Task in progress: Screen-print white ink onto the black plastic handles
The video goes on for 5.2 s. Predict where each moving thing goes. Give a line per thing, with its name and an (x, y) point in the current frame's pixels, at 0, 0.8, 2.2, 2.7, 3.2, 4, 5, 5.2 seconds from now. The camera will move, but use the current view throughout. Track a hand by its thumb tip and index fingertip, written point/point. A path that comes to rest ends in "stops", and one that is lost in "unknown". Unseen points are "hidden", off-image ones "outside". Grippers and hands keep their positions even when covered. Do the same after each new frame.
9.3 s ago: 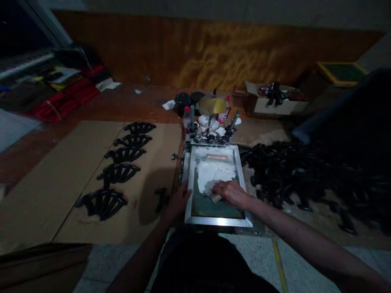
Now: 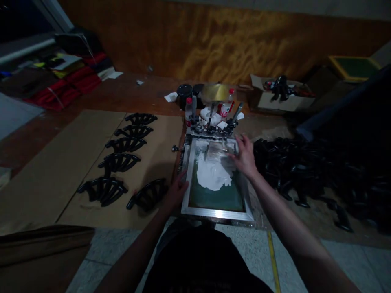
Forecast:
aluminium screen-printing frame: (216, 178) (215, 177) (238, 139) (238, 139) (220, 177) (215, 177) (248, 136) (213, 134)
small ink squeegee: (215, 151) (209, 183) (217, 123) (217, 123) (217, 123) (207, 176) (220, 123) (220, 123)
black plastic handle: hidden hidden (258, 172) (207, 176) hidden hidden (210, 174) (211, 174)
right hand: (232, 152)/(235, 141) (213, 185)/(208, 182) (261, 179)/(256, 179) (213, 180)/(206, 175) (245, 158)/(241, 155) (215, 182)/(209, 178) (218, 180)/(218, 178) (219, 178)/(218, 176)

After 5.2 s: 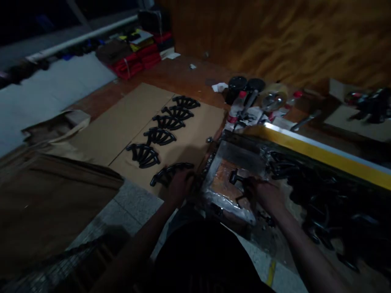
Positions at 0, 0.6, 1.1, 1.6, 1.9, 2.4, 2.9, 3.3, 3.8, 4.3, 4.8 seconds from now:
bunch of black plastic handles: (170, 173) (171, 173) (173, 140) (200, 115) (209, 115) (206, 114) stops
black plastic handle: (239, 178) (241, 180) (241, 180) (241, 180) (241, 180) (241, 180) (241, 180) (238, 181) (252, 185) (254, 185) (192, 153)
black plastic handle: hidden hidden hidden hidden hidden hidden hidden hidden hidden (306, 239) (242, 180)
left hand: (192, 177)/(191, 171) (183, 181)/(177, 171) (179, 154)/(179, 143) (203, 127)/(203, 119) (212, 124)/(211, 119) (209, 127)/(210, 119) (201, 143)/(203, 140) (205, 163)/(205, 163) (261, 198)/(254, 195) (252, 196)/(249, 184) (196, 159)/(193, 158)
right hand: (249, 186)/(248, 184) (181, 177)/(185, 178) (188, 166)/(183, 163) (191, 169)/(187, 161) (193, 168)/(187, 162) (192, 169)/(187, 162) (196, 166)/(195, 161) (248, 184)/(248, 184) (272, 212)/(266, 209) (298, 241)/(298, 242) (248, 183)/(242, 179)

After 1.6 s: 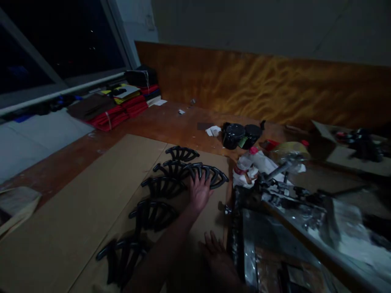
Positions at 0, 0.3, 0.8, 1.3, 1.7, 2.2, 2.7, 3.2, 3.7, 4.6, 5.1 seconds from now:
aluminium screen-printing frame: (330, 240) (330, 240) (330, 240) (330, 240) (330, 240) (330, 240) (330, 240) (330, 240) outside outside (302, 289)
small ink squeegee: (348, 224) (348, 224) (348, 224) (348, 224) (348, 224) (348, 224) (348, 224) (348, 224) (348, 224) (326, 286) outside
bunch of black plastic handles: (206, 173) (211, 166) (208, 165) stops
black plastic handle: (294, 281) (294, 281) (294, 281) (294, 281) (289, 283) outside outside (211, 244) (214, 250) (219, 263) (219, 263)
black plastic handle: hidden hidden hidden hidden hidden hidden outside (301, 290) (286, 284) hidden hidden
left hand: (212, 190)/(210, 178) (219, 178)/(216, 170) (216, 183)/(215, 172) (213, 212)/(213, 204) (240, 273)/(234, 260) outside outside (218, 254)/(210, 246) (247, 242)/(239, 239) (267, 291)/(255, 258) (267, 292)/(253, 260)
right hand: (207, 261)/(198, 245) (209, 255)/(199, 246) (208, 258)/(199, 247) (229, 285)/(222, 269) outside/(308, 290) outside outside outside/(304, 292) outside/(284, 277) (314, 281)/(305, 271) outside

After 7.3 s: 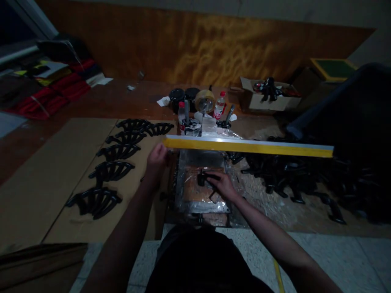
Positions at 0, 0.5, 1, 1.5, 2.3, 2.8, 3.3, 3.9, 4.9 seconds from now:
aluminium screen-printing frame: (233, 143) (217, 180) (213, 179) (213, 180) (239, 143) (239, 143) (239, 143) (212, 179) (214, 180)
small ink squeegee: (209, 127) (209, 127) (204, 178) (206, 182) (213, 126) (213, 126) (213, 126) (213, 126) (208, 154)
black plastic handle: (206, 178) hidden hidden hidden (205, 178) hidden hidden (143, 186) (143, 186)
black plastic handle: hidden hidden hidden hidden hidden (245, 168) (204, 177) hidden hidden
left hand: (166, 146)/(171, 150) (181, 176)/(184, 171) (185, 183)/(184, 175) (185, 183)/(184, 175) (189, 161)/(193, 163) unknown
right hand: (210, 178)/(206, 174) (241, 159)/(239, 153) (213, 180)/(208, 180) (210, 184)/(204, 180) (211, 180)/(212, 178) (244, 169)/(241, 172) (214, 178)/(208, 173) (231, 155)/(231, 144) (212, 154)/(210, 141)

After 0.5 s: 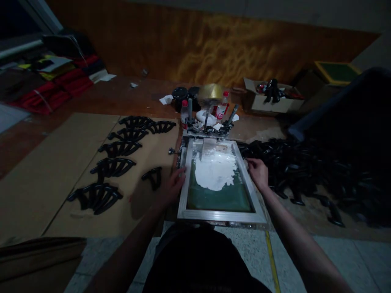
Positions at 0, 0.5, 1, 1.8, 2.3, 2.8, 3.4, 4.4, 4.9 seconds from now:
aluminium screen-printing frame: (218, 179) (214, 178) (214, 179) (242, 142) (242, 142) (242, 142) (214, 178) (215, 179) (240, 146)
small ink squeegee: (210, 149) (206, 177) (207, 180) (215, 125) (215, 125) (215, 125) (215, 125) (210, 152) (216, 129)
black plastic handle: hidden hidden hidden (207, 176) hidden hidden (144, 182) stops
black plastic handle: hidden hidden hidden hidden (247, 168) (206, 176) hidden hidden (207, 176)
left hand: (183, 174)/(186, 169) (186, 181)/(185, 173) (187, 181)/(185, 173) (192, 159)/(195, 161) unknown
right hand: (243, 159)/(240, 153) (214, 179)/(209, 178) (211, 182)/(206, 178) (212, 179)/(213, 177) (245, 169)/(242, 172) (215, 176)/(209, 172) (233, 155)/(233, 143) (214, 153)/(212, 140) (213, 178)/(216, 177)

